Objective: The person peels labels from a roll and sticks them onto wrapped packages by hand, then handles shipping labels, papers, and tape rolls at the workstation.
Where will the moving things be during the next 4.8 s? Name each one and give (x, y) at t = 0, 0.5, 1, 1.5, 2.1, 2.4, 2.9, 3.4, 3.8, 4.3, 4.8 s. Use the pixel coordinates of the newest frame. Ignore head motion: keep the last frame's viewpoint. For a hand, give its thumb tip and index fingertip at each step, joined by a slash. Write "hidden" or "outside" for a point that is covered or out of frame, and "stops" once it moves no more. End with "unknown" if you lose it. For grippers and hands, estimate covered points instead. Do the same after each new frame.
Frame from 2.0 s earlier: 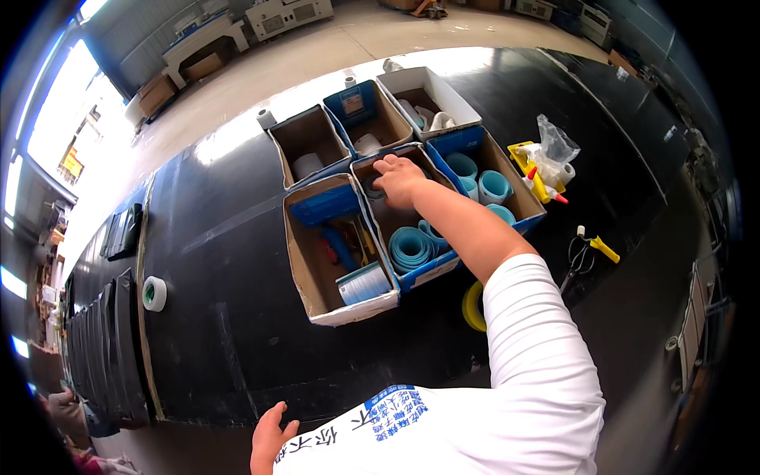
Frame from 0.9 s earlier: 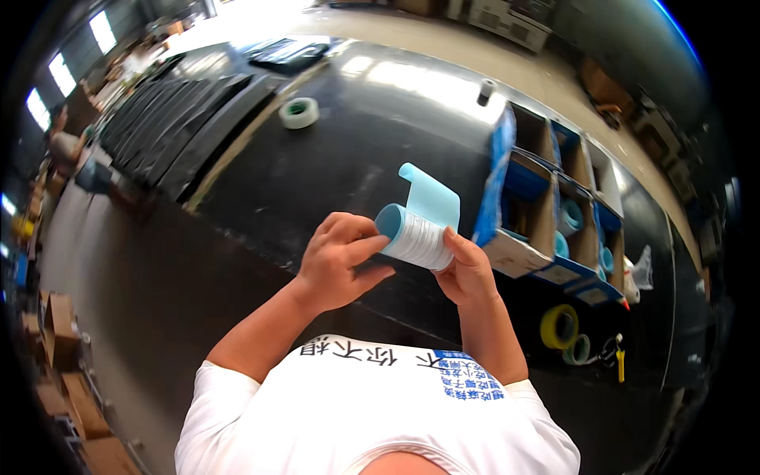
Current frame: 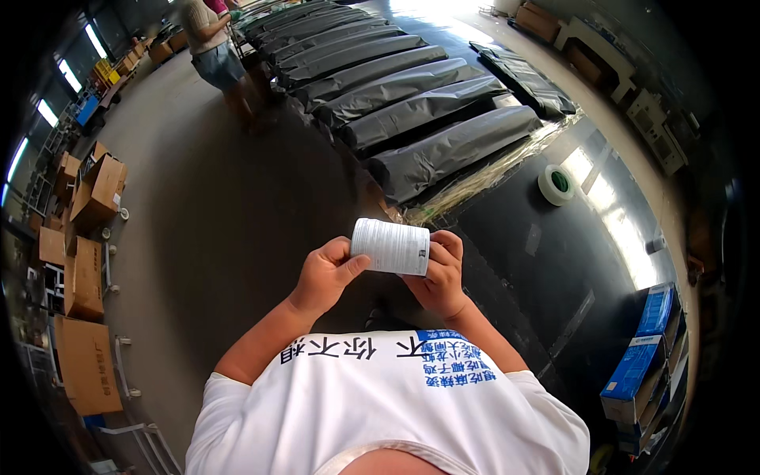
label roll with blue backing: (391, 247) (431, 197) (435, 187) (452, 174) (442, 180) (450, 194) (449, 220) (466, 228) (459, 221) (452, 225) (453, 219)
left hand: (373, 266)/(367, 252) (409, 198)/(424, 179) (405, 173)/(405, 175) (416, 178)/(448, 144) (435, 155)/(446, 170) (426, 193)/(461, 176) (465, 136)/(462, 157) (443, 158)/(459, 158) (455, 144)/(470, 140) (444, 157)/(459, 157) (446, 183)/(458, 175)
right hand: (404, 269)/(410, 259) (420, 211)/(431, 204) (415, 195)/(421, 190) (444, 184)/(450, 180) (439, 192)/(457, 188) (435, 200)/(444, 197) (452, 224)/(456, 224) (471, 237)/(474, 235) (462, 229)/(464, 227) (456, 232)/(457, 232) (457, 227)/(456, 227)

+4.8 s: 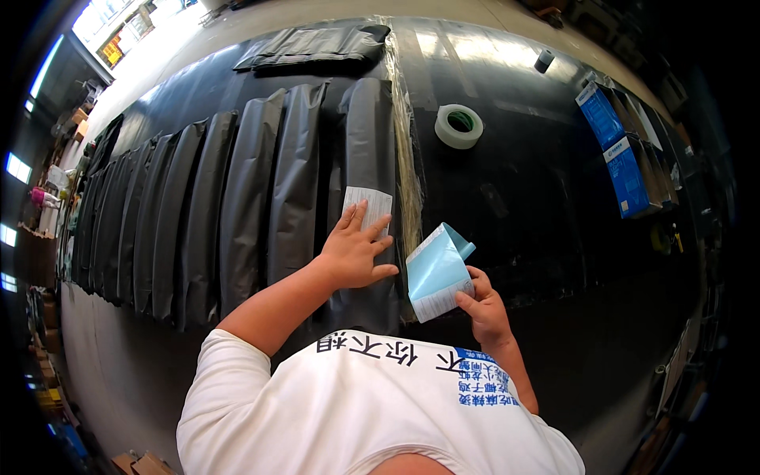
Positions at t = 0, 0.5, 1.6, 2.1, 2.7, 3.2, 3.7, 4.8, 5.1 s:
label roll with blue backing: (439, 285) (429, 254) (337, 320) (390, 329) (365, 332) (349, 295) (306, 256) (256, 291) (300, 316)
white printed label: hidden hidden (304, 249) (287, 209) (287, 217) stops
white printed label: hidden hidden hidden hidden hidden hidden hidden (234, 278) (200, 178)
left hand: (390, 254)/(384, 226) (385, 287)/(367, 240) (289, 238)/(305, 244) (279, 223)/(283, 212) (308, 265)/(309, 236) (300, 275)/(301, 245) (277, 270)/(273, 267) (240, 284)/(256, 276) (200, 174)/(216, 177)
right hand: (457, 297)/(451, 290) (465, 244)/(448, 239) (347, 330)/(352, 320) (407, 338)/(405, 318) (381, 336)/(379, 324) (364, 295)/(359, 279) (326, 269)/(318, 260) (263, 302)/(268, 294) (306, 322)/(311, 311)

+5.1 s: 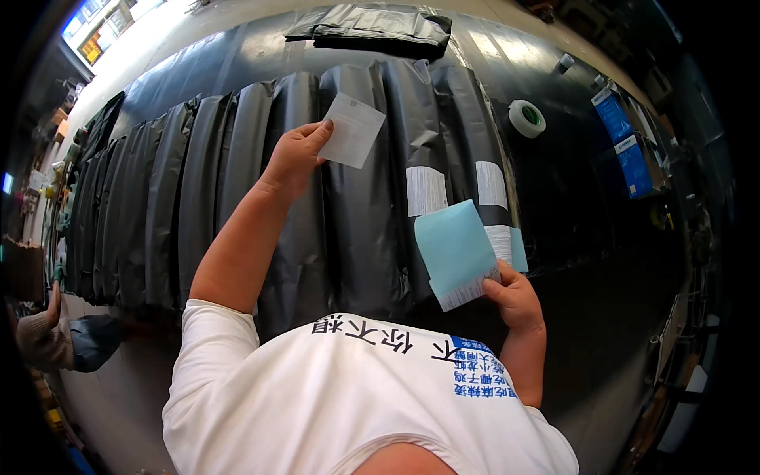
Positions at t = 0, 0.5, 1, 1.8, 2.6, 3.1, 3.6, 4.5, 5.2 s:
label roll with blue backing: (465, 283) (469, 278) (450, 275) (385, 225) (350, 263) (421, 276) (400, 275) (342, 237) (259, 258)
white printed label: (351, 131) (365, 188) (358, 182) stops
white printed label: hidden hidden hidden hidden (312, 226) (294, 181) (299, 199) (288, 198) (288, 198)
left hand: (336, 128)/(345, 137) (358, 208)/(365, 196) (390, 199)/(386, 183) (352, 225)/(365, 227) (322, 226)/(337, 231) (299, 197)/(304, 187) (307, 223)/(309, 210) (328, 268)/(313, 238) (249, 279)/(244, 255)
right hand: (481, 285)/(473, 276) (490, 279)/(479, 265) (469, 275)/(458, 262) (397, 258)/(392, 236) (363, 274)/(366, 266) (436, 276)/(431, 267) (414, 279)/(408, 265) (367, 232)/(356, 217) (264, 286)/(261, 267)

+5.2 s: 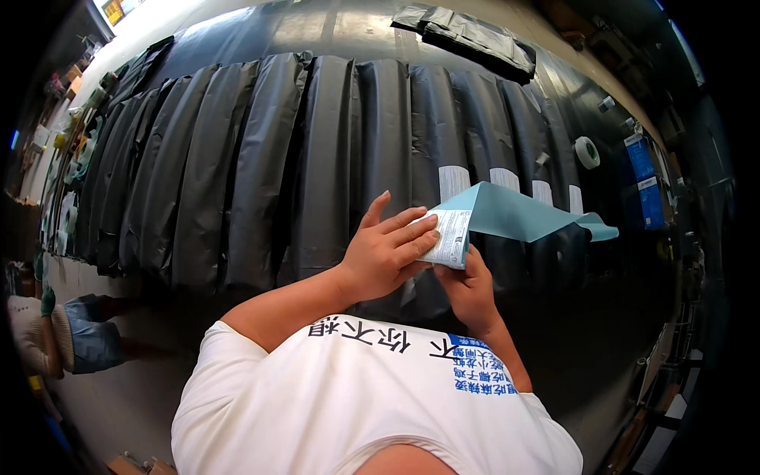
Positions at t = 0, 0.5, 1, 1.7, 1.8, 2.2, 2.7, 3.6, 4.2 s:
label roll with blue backing: (442, 239) (458, 278) (477, 279) (460, 276) (463, 267) (423, 231) (349, 263) (412, 327) (461, 330)
white printed label: (444, 235) (396, 144) (388, 178) (385, 185) stops
white printed label: hidden hidden hidden hidden hidden hidden (347, 250) (327, 147) (323, 165)
left hand: (423, 260)/(434, 233) (377, 132)/(386, 147) (376, 199)/(385, 187) (405, 197)/(401, 175) (402, 206)/(398, 181) (399, 265)/(395, 236) (332, 293)/(351, 235) (320, 161)/(322, 146) (316, 182)/(324, 168)
right hand: (436, 268)/(437, 248) (469, 289)/(464, 276) (491, 291)/(484, 277) (474, 288)/(464, 275) (473, 283)/(462, 264) (440, 248)/(428, 234) (353, 300)/(354, 276) (427, 344)/(422, 326) (479, 346)/(478, 317)

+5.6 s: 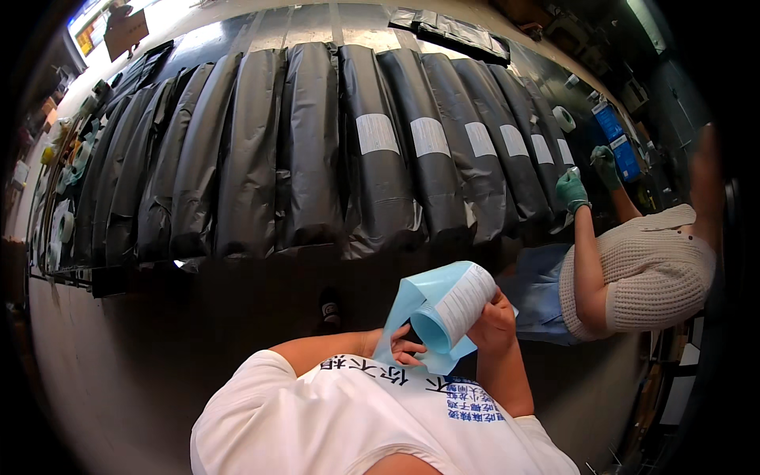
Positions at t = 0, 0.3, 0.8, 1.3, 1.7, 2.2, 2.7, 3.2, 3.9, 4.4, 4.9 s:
label roll with blue backing: (455, 308) (391, 290) (323, 266) (335, 266) (369, 260) (384, 257) (381, 257) (379, 222) (281, 214) (285, 229) (310, 227)
white printed label: hidden hidden hidden hidden (297, 171) (313, 130) (313, 137) stops
white printed label: hidden hidden hidden hidden hidden hidden hidden hidden (284, 208) (278, 190) (254, 126)
left hand: (412, 326)/(424, 344) (337, 310)/(330, 296) (297, 266)/(309, 271) (323, 251)/(335, 245) (276, 143)/(289, 156) (307, 150)/(313, 138) (325, 181)/(328, 156) (327, 205)/(320, 184) (274, 234)/(279, 183) (271, 184)/(278, 197) (252, 142)/(255, 132)
right hand: (489, 311)/(468, 279) (409, 290)/(402, 282) (334, 292)/(334, 272) (353, 288)/(360, 276) (394, 282)/(387, 269) (409, 282)/(399, 265) (406, 281)/(396, 265) (404, 225)/(390, 204) (295, 246)/(290, 230) (303, 255)/(301, 237) (327, 248)/(321, 230)

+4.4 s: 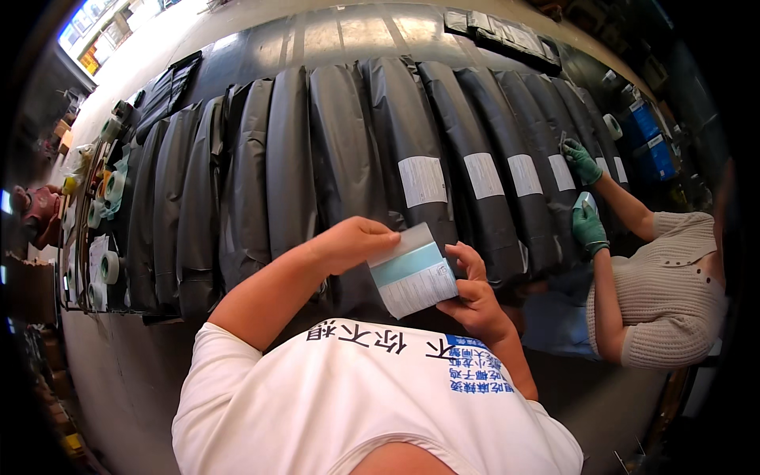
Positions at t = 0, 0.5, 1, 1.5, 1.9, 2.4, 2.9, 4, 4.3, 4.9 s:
label roll with blue backing: (416, 285) (442, 283) (431, 290) (435, 260) (370, 261) (332, 314) (369, 300) (347, 298) (352, 267) (283, 272)
white printed label: (400, 242) (353, 165) (355, 181) stops
white printed label: hidden hidden hidden hidden hidden hidden (259, 132) (291, 191) stops
left hand: (396, 240)/(397, 247) (353, 183)/(356, 173) (376, 227)/(364, 202) (380, 277)/(376, 251) (337, 250)/(354, 243) (324, 303)/(341, 288) (250, 132)/(260, 135) (319, 188)/(319, 172) (312, 278)/(307, 246) (260, 268)/(241, 233)
right hand: (437, 309)/(436, 295) (461, 303)/(455, 286) (452, 308)/(445, 294) (453, 265)/(455, 231) (384, 289)/(391, 268) (343, 328)/(342, 315) (387, 316)/(380, 301) (366, 311)/(359, 301) (371, 271)/(374, 236) (309, 294)/(303, 278)

